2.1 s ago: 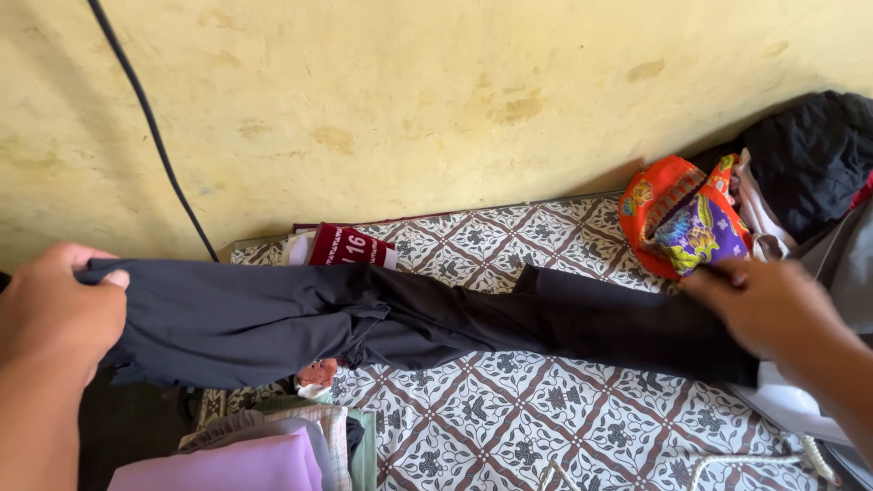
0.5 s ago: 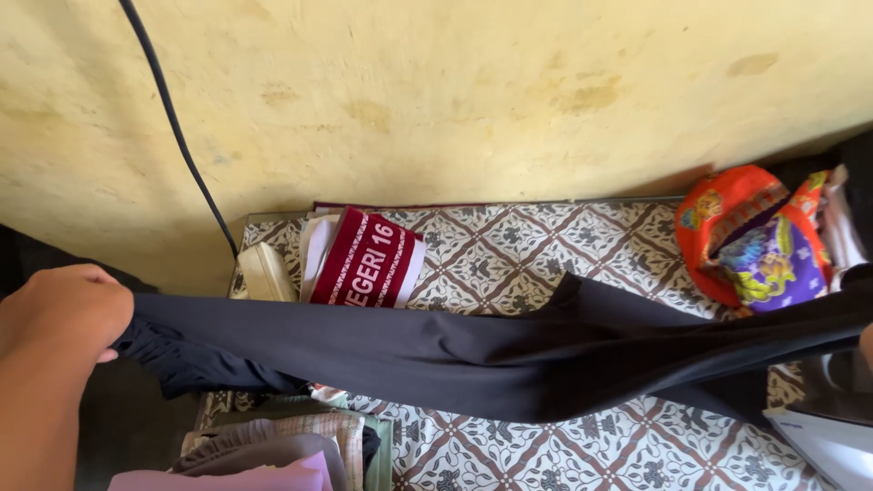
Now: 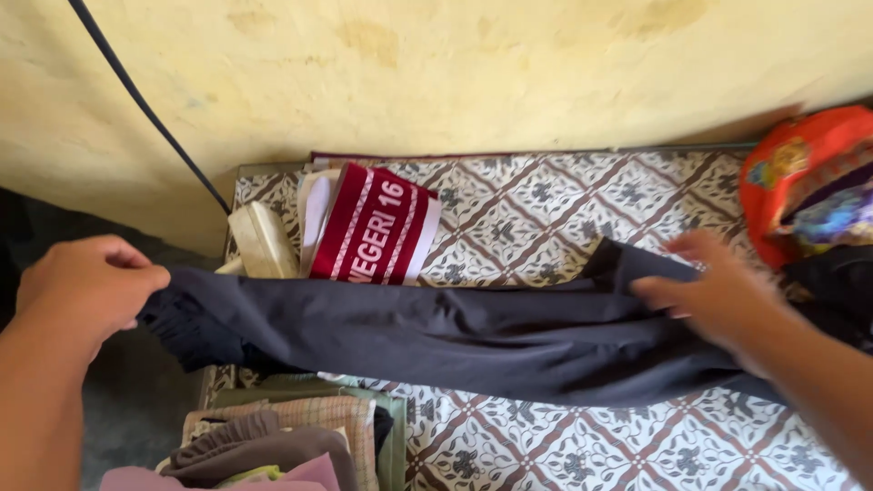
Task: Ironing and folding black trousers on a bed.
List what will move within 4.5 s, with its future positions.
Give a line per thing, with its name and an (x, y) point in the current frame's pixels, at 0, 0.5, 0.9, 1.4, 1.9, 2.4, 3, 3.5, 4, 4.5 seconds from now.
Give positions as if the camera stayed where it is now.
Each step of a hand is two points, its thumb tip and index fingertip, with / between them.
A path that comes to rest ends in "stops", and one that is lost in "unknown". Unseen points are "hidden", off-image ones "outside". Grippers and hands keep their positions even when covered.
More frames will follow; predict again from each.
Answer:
black trousers: (491, 341) (481, 328) (480, 325) (514, 316) (528, 314) (545, 316) (549, 305) (543, 300) (573, 328) (563, 333)
left hand: (162, 276)/(142, 281) (140, 235)/(152, 231) (127, 222)/(134, 229) (223, 224)/(206, 202) (504, 270)/(512, 236) (542, 282)/(540, 260) (557, 252)/(545, 251) (539, 227)/(525, 239) (676, 225)/(612, 262) (684, 202)/(630, 214)
right hand: (645, 284)/(669, 257) (514, 348)/(505, 281) (530, 347)/(520, 288) (594, 281)/(607, 279) (638, 369)/(654, 386) (642, 355)/(647, 368) (683, 348)/(666, 335) (716, 317)/(693, 308) (739, 302)/(709, 273) (819, 324)/(780, 307)

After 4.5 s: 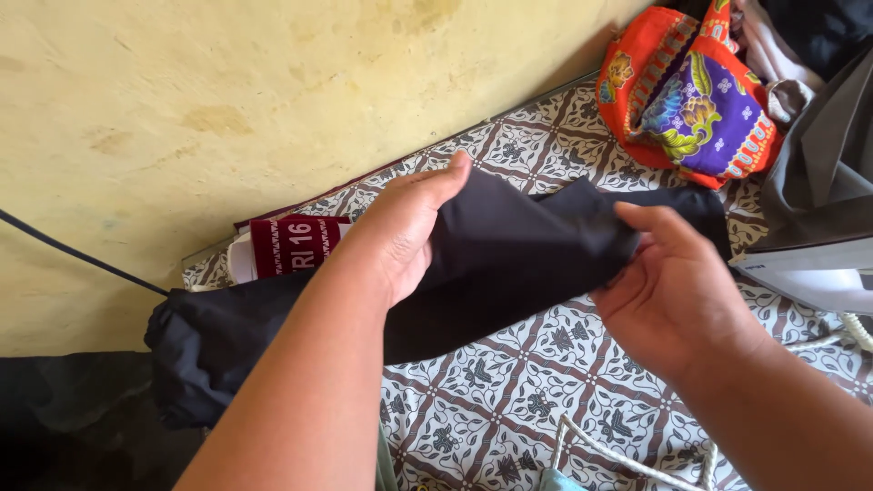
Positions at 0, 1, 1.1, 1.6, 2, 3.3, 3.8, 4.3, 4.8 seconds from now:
black trousers: (436, 300) (439, 310) (434, 309) (459, 296) (452, 337) (421, 310) (476, 337) (468, 305) (415, 295)
left hand: (468, 155)/(472, 178) (487, 172)/(472, 161) (490, 171)/(493, 169) (499, 168)/(496, 159) (515, 218)/(508, 201) (327, 238)/(324, 241) (461, 317)/(453, 321) (451, 285)/(451, 286) (504, 280)/(506, 272)
right hand: (628, 205)/(594, 204) (684, 269)/(691, 258) (684, 288)/(688, 282) (672, 321)/(692, 317) (626, 326)/(603, 264) (741, 257)/(758, 239) (831, 293)/(782, 271) (658, 240)/(652, 237) (563, 270)/(528, 248)

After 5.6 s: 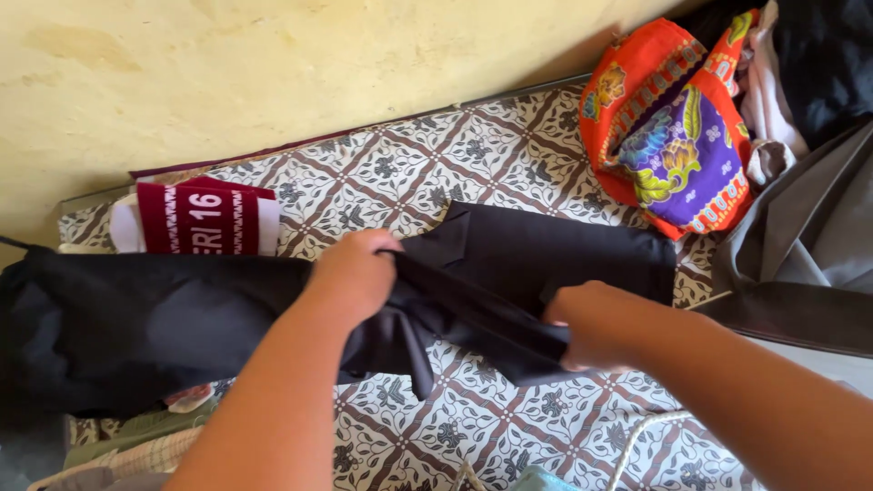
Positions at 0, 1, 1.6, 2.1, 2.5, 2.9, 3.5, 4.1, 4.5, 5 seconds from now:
black trousers: (382, 321) (384, 279) (401, 282) (389, 297) (350, 336) (341, 373) (342, 392) (377, 389) (362, 397) (320, 357)
left hand: (387, 255)/(401, 255) (554, 238)/(565, 206) (591, 266)/(589, 254) (572, 217)/(572, 232) (548, 220)/(543, 238) (614, 294)/(601, 298) (621, 417)/(588, 355) (310, 342)/(316, 321) (251, 426)/(257, 367) (91, 361)/(83, 357)
right hand: (565, 362)/(542, 329) (638, 300)/(632, 302) (650, 306)/(637, 301) (614, 294)/(617, 271) (599, 315)/(608, 294) (630, 324)/(644, 302) (733, 300)/(721, 296) outside (855, 199)/outside (826, 203)/(824, 217)

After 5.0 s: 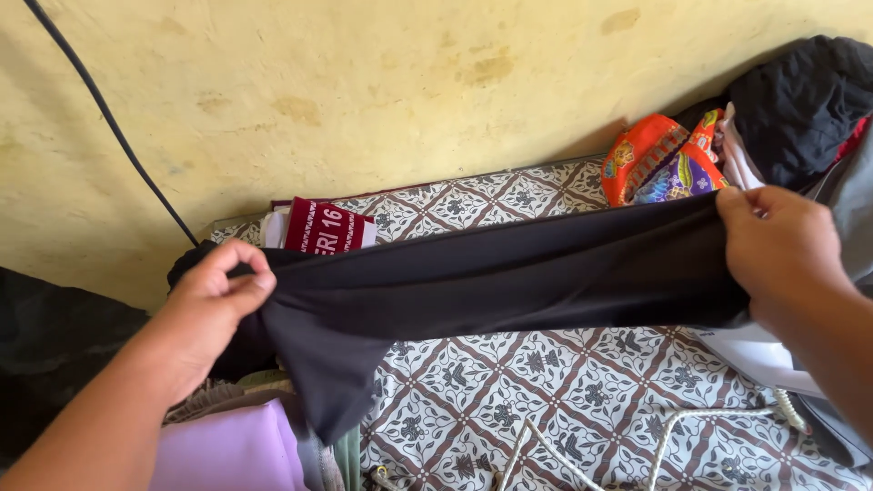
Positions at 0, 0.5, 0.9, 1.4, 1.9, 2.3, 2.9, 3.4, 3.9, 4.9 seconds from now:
black trousers: (423, 289) (427, 330) (417, 327) (420, 316) (424, 325) (412, 316) (444, 301) (430, 305) (423, 313) (395, 303)
white electric iron: (757, 355) (757, 355) (757, 355) (757, 355) (757, 355) (757, 355) (757, 355) (757, 355) (759, 292) (566, 319)
left hand: (274, 285)/(268, 283) (306, 262)/(293, 264) (376, 284)/(379, 284) (386, 273)/(390, 274) (437, 308)/(407, 299) (387, 281)/(379, 280) (435, 311)/(429, 288) (516, 351)/(502, 329) (519, 358)/(503, 339) (427, 345)/(404, 321)
right hand: (727, 194)/(734, 209) (693, 303)/(680, 331) (676, 372)/(675, 387) (663, 311)/(657, 320) (594, 294)/(614, 291) (572, 330)/(603, 297) (629, 356)/(651, 350) (760, 385)/(750, 396) (768, 327)/(773, 318) (528, 333)/(547, 317)

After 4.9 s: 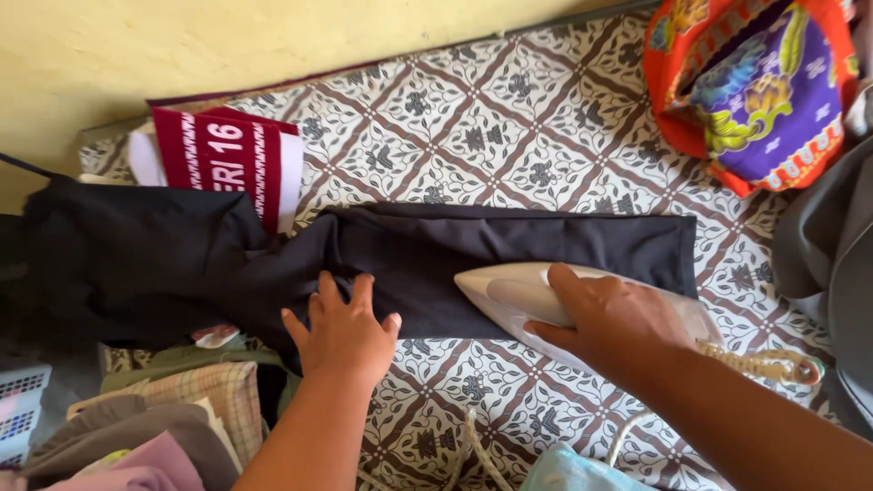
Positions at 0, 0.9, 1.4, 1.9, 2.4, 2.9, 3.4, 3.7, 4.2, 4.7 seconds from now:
white electric iron: (587, 314) (586, 306) (598, 320) (659, 289) (563, 331) (558, 273) (522, 272) (542, 257) (531, 308) (668, 300)
left hand: (393, 317)/(364, 280) (374, 325)/(333, 245) (368, 334)/(319, 249) (367, 336)/(301, 247) (362, 336)/(307, 249) (363, 337)/(307, 248) (363, 334)/(307, 246) (363, 335)/(307, 246) (363, 332)/(307, 243) (356, 333)/(304, 244)
right hand: (527, 329)/(558, 296) (589, 325)/(549, 303) (605, 331)/(570, 306) (623, 260)/(672, 248) (499, 360)/(520, 330) (499, 269)/(537, 246) (460, 292)/(491, 258) (477, 248)/(519, 224) (467, 329)/(498, 299) (681, 284)/(654, 258)

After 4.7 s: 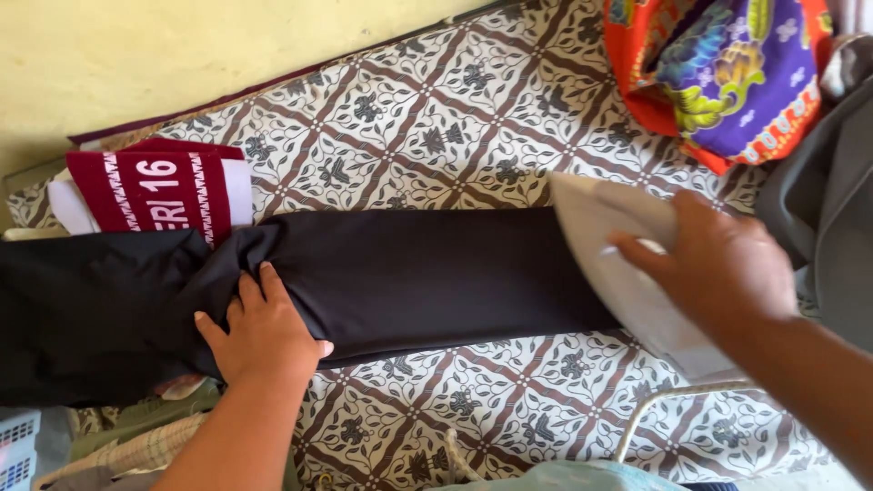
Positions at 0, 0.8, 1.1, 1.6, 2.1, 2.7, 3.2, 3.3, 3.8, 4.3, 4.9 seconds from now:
black trousers: (307, 280) (327, 375) (327, 375) (327, 375) (327, 375) (338, 332) (342, 313) (340, 324) (288, 404) outside outside
white electric iron: (652, 273) (778, 223) outside outside (814, 274) stops
left hand: (328, 349)/(260, 264) (429, 358)/(386, 292) (467, 370)/(428, 303) (520, 386)/(482, 317) (540, 395)/(504, 327) (550, 391)/(515, 322) (562, 378)/(534, 313) (578, 379)/(552, 310) (559, 337)/(552, 304) (522, 394)/(502, 370) (378, 458)/(396, 414)
right hand: (660, 260)/(629, 235) (795, 236)/(868, 250) outside (846, 341)/outside (678, 333)/(664, 332) (610, 301)/(647, 282) (608, 297)/(617, 300) (604, 293)/(617, 289) (542, 297)/(543, 301) (527, 360)/(498, 302) outside/(483, 418)

